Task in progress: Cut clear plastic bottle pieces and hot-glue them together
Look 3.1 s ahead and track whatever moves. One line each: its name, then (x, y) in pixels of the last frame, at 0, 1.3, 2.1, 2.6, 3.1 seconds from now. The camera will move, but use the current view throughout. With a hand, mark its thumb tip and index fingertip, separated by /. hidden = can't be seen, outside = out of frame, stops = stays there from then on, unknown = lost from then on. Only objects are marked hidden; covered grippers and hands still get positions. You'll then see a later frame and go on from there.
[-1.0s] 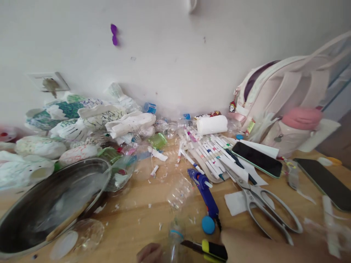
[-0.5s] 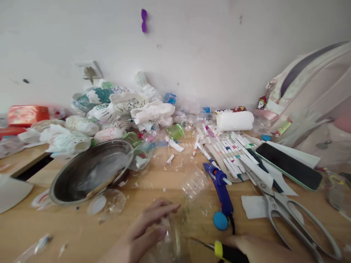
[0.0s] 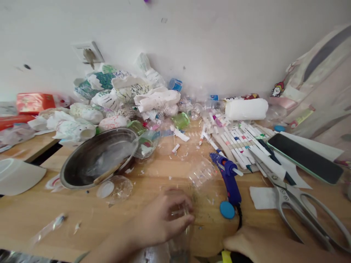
left hand: (193, 217)/(193, 219) (193, 216)/(196, 221) (195, 214)/(191, 218) (195, 212)/(188, 214) (197, 211)/(189, 215)

